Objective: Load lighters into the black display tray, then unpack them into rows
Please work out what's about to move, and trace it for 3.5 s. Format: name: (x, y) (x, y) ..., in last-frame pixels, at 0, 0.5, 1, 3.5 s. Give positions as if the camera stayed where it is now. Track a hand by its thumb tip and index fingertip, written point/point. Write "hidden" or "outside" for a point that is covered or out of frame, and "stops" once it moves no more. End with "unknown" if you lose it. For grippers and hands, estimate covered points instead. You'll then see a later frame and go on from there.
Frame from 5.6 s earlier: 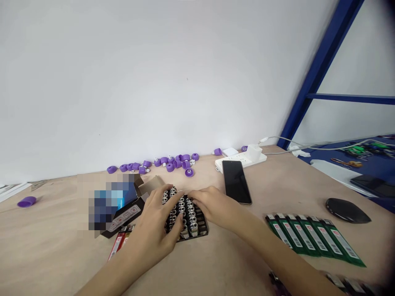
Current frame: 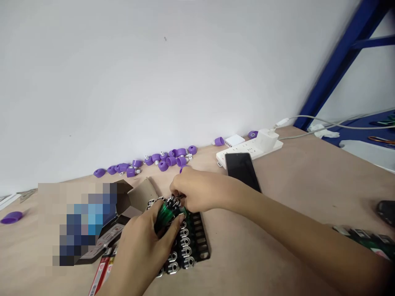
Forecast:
bunch of green lighters: (167, 214) (165, 217) (154, 213) (168, 223)
left hand: (179, 211)/(174, 217) (182, 213)/(173, 228) (172, 211)/(168, 215) (167, 229)/(179, 205)

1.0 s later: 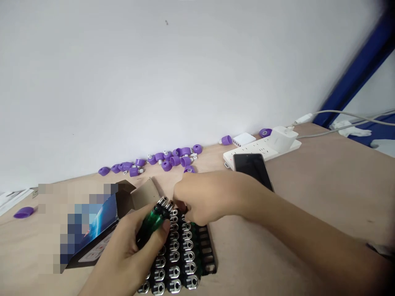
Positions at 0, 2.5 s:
bunch of green lighters: (154, 221) (169, 235)
left hand: (174, 220)/(170, 223) (169, 240)/(181, 214)

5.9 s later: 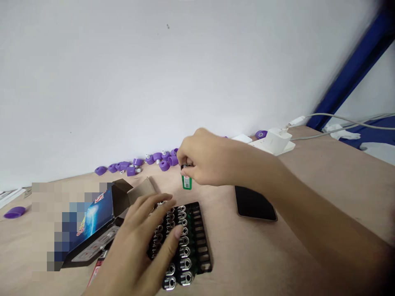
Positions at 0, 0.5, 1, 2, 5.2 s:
green lighter: (187, 178) (179, 203) (176, 206) hidden hidden
left hand: (178, 222)/(179, 201) (184, 233)/(185, 213) (184, 235)/(185, 213) (188, 247)/(188, 213) unknown
right hand: (191, 167)/(188, 171) (187, 201)/(184, 205) (181, 202)/(185, 212) (234, 134)/(239, 136) (178, 210)/(181, 210)

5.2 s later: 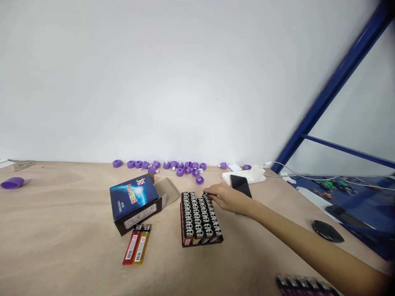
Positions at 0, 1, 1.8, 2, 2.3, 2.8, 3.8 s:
row of purple lighters: (305, 287) (305, 287) (263, 276) (256, 285) (257, 287) (253, 290) (201, 288)
right hand: (206, 199)/(206, 200) outside/(348, 285) (272, 295)/(258, 242) outside/(256, 248) outside/(249, 250) outside/(241, 253) outside/(264, 251)

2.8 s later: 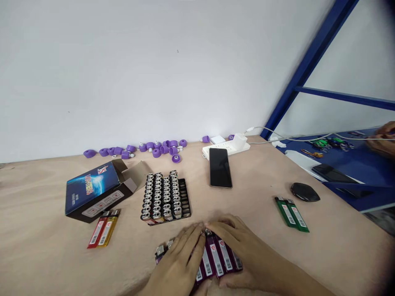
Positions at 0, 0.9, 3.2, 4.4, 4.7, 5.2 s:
row of purple lighters: (210, 257) (187, 263) stops
purple lighter: hidden (203, 255) (187, 210) stops
purple lighter: hidden (191, 248) (193, 194) (186, 201) stops
purple lighter: hidden (184, 245) hidden hidden (140, 214) (172, 229)
left hand: (202, 272)/(206, 237) (216, 247)/(212, 240) unknown
right hand: (220, 287)/(204, 226) outside/(203, 231) (201, 189)/(200, 190) (193, 201)/(187, 204) (193, 200)/(190, 209) (195, 216)/(188, 209)

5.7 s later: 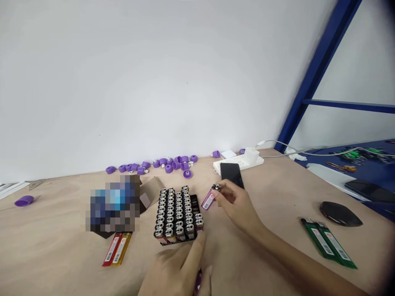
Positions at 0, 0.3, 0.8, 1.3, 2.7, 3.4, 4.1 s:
purple lighter: (210, 197) (203, 205) (202, 205) (199, 208) (198, 213) stops
purple lighter: (198, 290) (198, 290) (198, 290) (198, 290) (198, 290) (198, 290) (215, 226)
left hand: (197, 260)/(206, 223) (191, 253)/(198, 218) (193, 258)/(200, 221) (193, 256)/(199, 220) outside/(190, 270) (192, 292)/(198, 269) (205, 269)/(201, 225)
right hand: (212, 191)/(213, 193) (201, 208)/(199, 206) (201, 209)/(195, 202) (199, 212)/(197, 210) (200, 230)/(193, 205) (200, 234)/(200, 196) (217, 222)/(221, 234)

